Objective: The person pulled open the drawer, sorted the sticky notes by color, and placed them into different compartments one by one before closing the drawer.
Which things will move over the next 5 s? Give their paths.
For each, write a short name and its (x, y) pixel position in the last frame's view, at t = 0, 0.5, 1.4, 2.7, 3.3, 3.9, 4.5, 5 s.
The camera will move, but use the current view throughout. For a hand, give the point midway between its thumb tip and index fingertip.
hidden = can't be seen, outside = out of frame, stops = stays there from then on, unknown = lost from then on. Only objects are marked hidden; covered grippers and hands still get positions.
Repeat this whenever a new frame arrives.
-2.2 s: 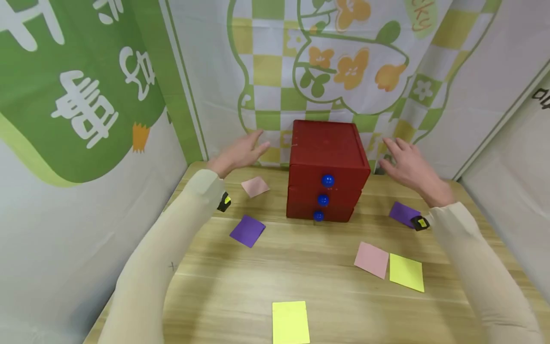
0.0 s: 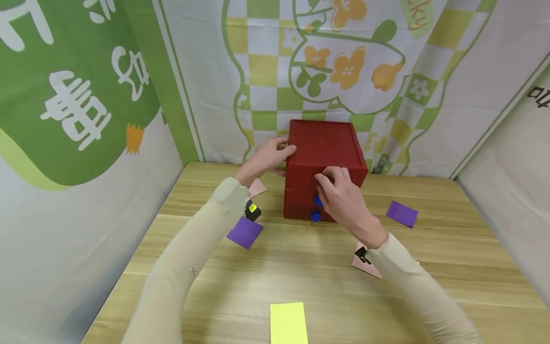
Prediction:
red drawer with blue knob: (325, 177) (325, 177) (326, 181) (327, 196) (328, 203) stops
right hand: (309, 182) (310, 185) (311, 190) (311, 214) (313, 227) (312, 223) (354, 183) (370, 164)

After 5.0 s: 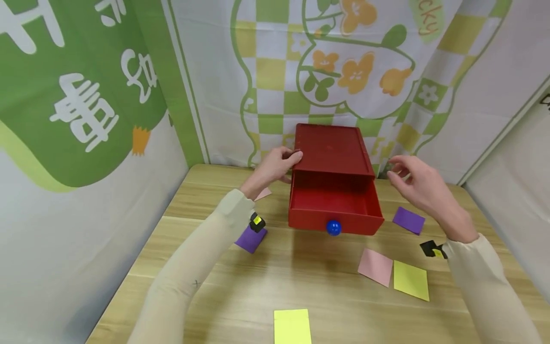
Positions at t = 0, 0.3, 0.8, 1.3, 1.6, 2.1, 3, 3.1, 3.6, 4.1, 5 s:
purple sticky note: (409, 221) (409, 221) (409, 221) (409, 221) (409, 221) (409, 221) (409, 222) (410, 222) (407, 222) (408, 222) (403, 189)
right hand: (378, 169) (379, 171) (381, 178) (386, 188) (391, 196) (392, 204) (395, 214) (395, 213) (397, 212) (396, 208) (390, 177)

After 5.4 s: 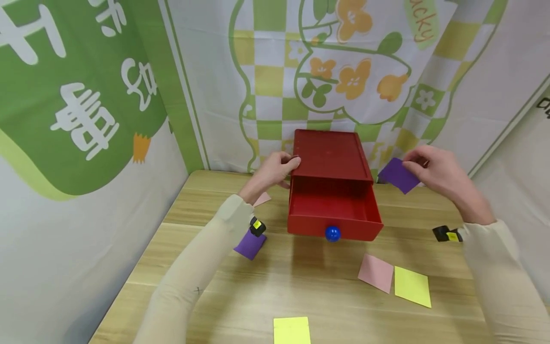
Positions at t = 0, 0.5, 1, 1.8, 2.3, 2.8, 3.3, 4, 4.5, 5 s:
purple sticky note: (400, 175) (381, 167) (361, 185) (352, 206) (351, 207) (347, 213) stops
left hand: (291, 163) (292, 163) (292, 162) (291, 163) (292, 161) (291, 161) (292, 161) (278, 179) (259, 212) (253, 224)
right hand: (392, 166) (375, 157) (350, 174) (338, 198) (337, 201) (345, 176) (354, 159) (355, 149) (354, 152) (351, 155)

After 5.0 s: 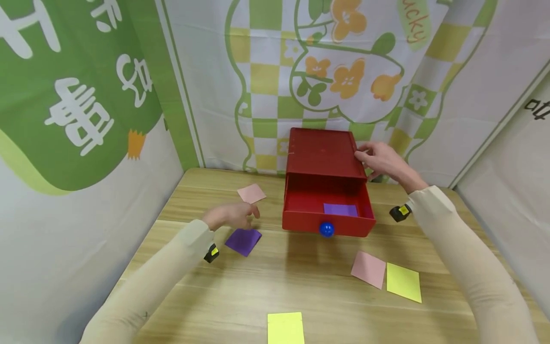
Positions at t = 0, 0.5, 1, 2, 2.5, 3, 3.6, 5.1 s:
purple sticky note: (243, 241) (243, 241) (244, 242) (243, 242) (246, 238) (252, 220) (258, 192) (300, 179)
left hand: (248, 221) (246, 226) (246, 230) (247, 233) (244, 228) (251, 208) (258, 179) (304, 168)

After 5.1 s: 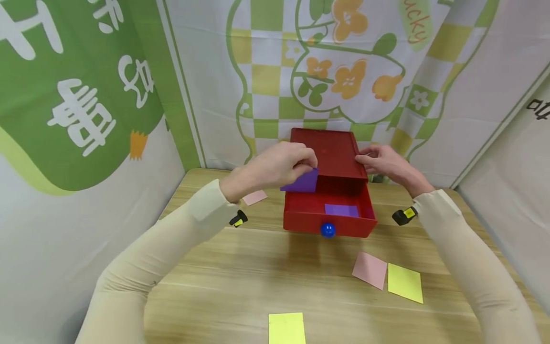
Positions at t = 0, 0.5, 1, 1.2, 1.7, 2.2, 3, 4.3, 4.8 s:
purple sticky note: (301, 180) (309, 186) (309, 199) (308, 202) (304, 206) stops
left hand: (305, 168) (313, 174) (309, 188) (309, 192) (310, 191) (317, 196) (332, 238) (325, 234) (327, 231)

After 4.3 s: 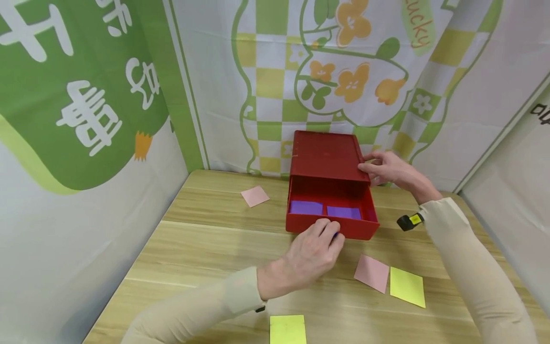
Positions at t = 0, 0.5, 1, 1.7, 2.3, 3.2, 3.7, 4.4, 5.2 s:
red drawer with blue knob: (332, 214) (332, 211) (333, 210) (331, 204) (330, 196) (329, 189) stops
red drawer with blue knob: hidden hidden hidden hidden (338, 212) (338, 212) (338, 212) (329, 209) (327, 211)
left hand: (327, 235) (330, 233) (331, 229) (326, 217) (325, 206) (325, 200) (324, 216) (321, 215) (320, 218)

